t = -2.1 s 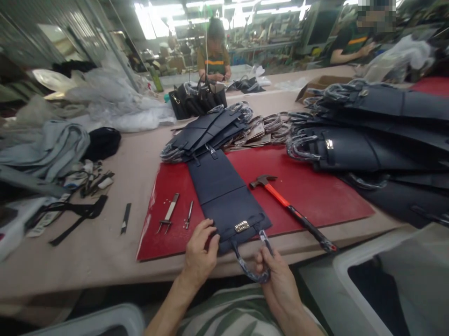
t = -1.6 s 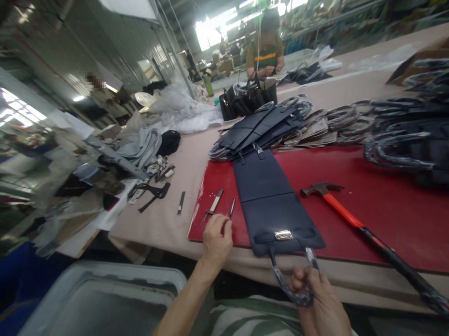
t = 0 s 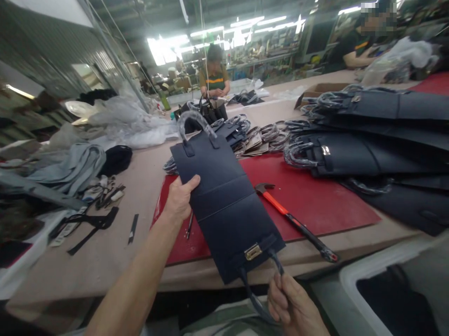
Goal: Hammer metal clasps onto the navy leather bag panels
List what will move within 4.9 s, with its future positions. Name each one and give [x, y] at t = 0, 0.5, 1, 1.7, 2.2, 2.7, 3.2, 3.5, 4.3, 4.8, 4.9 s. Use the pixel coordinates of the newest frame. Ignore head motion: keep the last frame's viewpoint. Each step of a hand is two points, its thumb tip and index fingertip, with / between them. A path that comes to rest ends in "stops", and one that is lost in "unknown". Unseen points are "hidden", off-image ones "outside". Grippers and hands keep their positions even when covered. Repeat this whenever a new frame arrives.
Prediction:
navy leather bag panel with handles: [224, 205] [222, 203] [215, 198] [216, 199] [217, 200] [218, 201] [215, 202] [215, 200] [211, 201] [215, 199] [215, 199]
silver two-pronged punch: [154, 216] [154, 216] [154, 216] [149, 210] [138, 208] [146, 208] [157, 216] [155, 219] [169, 219] stops
left hand: [173, 177]/[170, 171] [161, 203]/[161, 202] [127, 225]/[128, 229] [148, 224]/[143, 226] [148, 221]/[147, 226] [152, 227]/[149, 222] [163, 235]/[162, 229] [166, 237]/[164, 230] [176, 230]/[177, 229] [171, 234]/[172, 233] [171, 234]/[172, 233]
right hand: [257, 275]/[252, 293] [228, 263]/[223, 273] [226, 256]/[224, 265] [226, 256]/[224, 266] [227, 257]/[225, 266] [228, 257]/[224, 264] [228, 258]/[220, 265] [228, 256]/[218, 258] [186, 255]/[189, 263] [192, 259]/[189, 270] [193, 260]/[190, 270]

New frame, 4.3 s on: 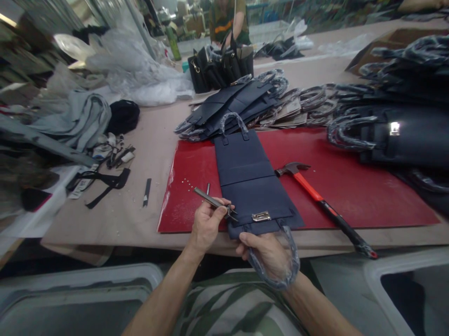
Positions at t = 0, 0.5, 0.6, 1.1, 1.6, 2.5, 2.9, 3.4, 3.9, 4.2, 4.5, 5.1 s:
navy leather bag panel with handles: [248, 181] [254, 176] [253, 176] [249, 165] [250, 170] [246, 174] [254, 172] [263, 170] stops
red and black claw hammer: [321, 202] [321, 202] [321, 202] [321, 202] [321, 202] [321, 202] [321, 202] [321, 202] [328, 203] [334, 208] [344, 198] [336, 222]
silver two-pronged punch: [214, 203] [208, 207] [208, 207] [207, 206] [213, 204] [216, 202] [225, 191] [233, 209] [238, 206] [242, 202] stops
left hand: [201, 208]/[199, 205] [197, 211]/[195, 209] [197, 211]/[195, 210] [198, 212]/[195, 210] [204, 211]/[203, 208] [205, 211]/[206, 207] [208, 202]/[209, 197] [213, 213]/[215, 211] [215, 214]/[217, 210] [217, 214]/[219, 209] stops
right hand: [213, 235]/[211, 241] [219, 240]/[212, 248] [219, 241]/[213, 248] [219, 233]/[216, 244] [217, 234]/[214, 249] [221, 235]/[222, 251] unknown

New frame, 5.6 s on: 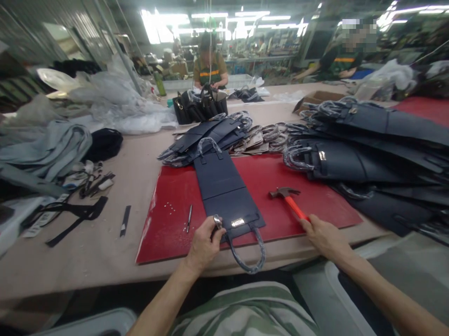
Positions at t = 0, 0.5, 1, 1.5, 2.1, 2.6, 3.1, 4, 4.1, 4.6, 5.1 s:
red and black claw hammer: [306, 222] [301, 230] [301, 230] [301, 230] [301, 230] [301, 230] [301, 230] [301, 230] [301, 230] [301, 230] [313, 229]
silver two-pronged punch: [217, 222] [206, 233] [226, 219] [221, 214] [220, 208] [216, 209] [219, 206] [230, 213] [233, 214] [243, 222] [249, 215]
left hand: [195, 231]/[196, 227] [189, 232]/[191, 229] [213, 224]/[214, 222] [211, 219]/[210, 219] [210, 213]/[210, 212] [209, 215]/[209, 214] [212, 214]/[212, 214] [216, 220]/[218, 218] [217, 221]/[219, 220] [221, 227]/[223, 227] [222, 226]/[225, 228]
right hand: [276, 221]/[280, 229] [230, 244]/[232, 247] [224, 252]/[218, 257] [227, 232]/[220, 243] [219, 233]/[214, 236] [217, 232]/[212, 234] [219, 236]/[215, 242] [219, 235]/[217, 242] [220, 236]/[218, 243] [259, 234]/[257, 231] [270, 219]/[272, 221]

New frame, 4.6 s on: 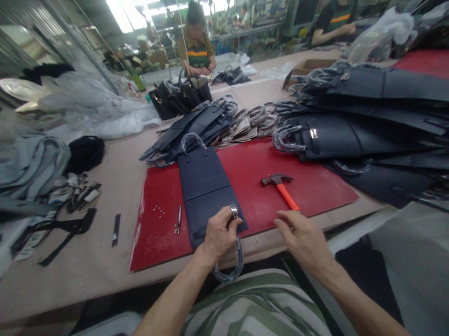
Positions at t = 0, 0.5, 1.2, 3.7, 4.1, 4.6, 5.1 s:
red and black claw hammer: [296, 210] [306, 211] hidden [282, 207] stops
silver two-pronged punch: [234, 212] [238, 205] [239, 205] [147, 208] [146, 215] stops
left hand: [211, 221]/[213, 221] [212, 220]/[214, 221] [212, 220]/[214, 222] [126, 229]/[126, 227] [175, 238]/[177, 237] [163, 246]/[176, 242] [166, 247]/[177, 240]
right hand: [250, 223]/[249, 219] [261, 205]/[263, 207] unknown

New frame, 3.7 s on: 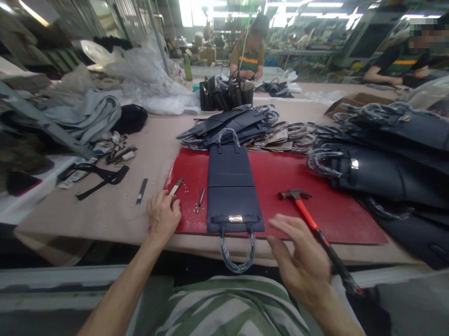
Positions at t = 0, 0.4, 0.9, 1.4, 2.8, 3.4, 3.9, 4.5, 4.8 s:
flat dark metal chisel: [142, 191] [142, 191] [142, 191] [142, 191] hidden [215, 203] [220, 213] [223, 217] [226, 216]
left hand: [151, 202]/[151, 200] [192, 225]/[194, 225] [182, 228]/[193, 229] [184, 230]/[196, 227] unknown
right hand: [241, 238]/[238, 223] [230, 225]/[221, 221] [237, 230]/[226, 230] [231, 232]/[224, 229] [226, 228]/[224, 223] [226, 231]/[226, 225] [226, 231]/[226, 225] [226, 231]/[225, 225] [236, 221]/[235, 216]

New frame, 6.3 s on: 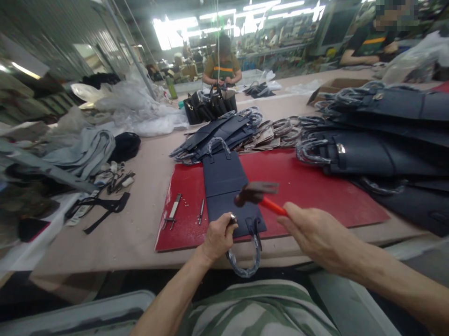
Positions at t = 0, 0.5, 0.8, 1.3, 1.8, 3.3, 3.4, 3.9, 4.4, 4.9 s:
red and black claw hammer: [295, 217] [289, 200] [295, 221] [295, 221] [295, 221] [322, 189] [351, 183] [291, 207] [282, 211] [282, 211]
flat dark metal chisel: [232, 219] [226, 226] [221, 223] [220, 222] [225, 222] [238, 214] [238, 215] [237, 219] [209, 207] [175, 196]
left hand: [207, 228]/[210, 226] [205, 229]/[208, 225] [202, 226]/[203, 223] [205, 224]/[207, 220] [207, 224]/[211, 221] [213, 225]/[216, 223] [213, 225]/[217, 222] [212, 225]/[215, 223] [191, 208]/[190, 206] [159, 204]/[160, 205]
right hand: [253, 220]/[260, 229] [251, 212]/[252, 201] [220, 236]/[220, 212] [221, 236]/[220, 211] [221, 236]/[220, 212] [283, 203]/[288, 216] [286, 204]/[287, 219] [259, 205]/[262, 209] [221, 235]/[219, 214] [222, 231]/[219, 213]

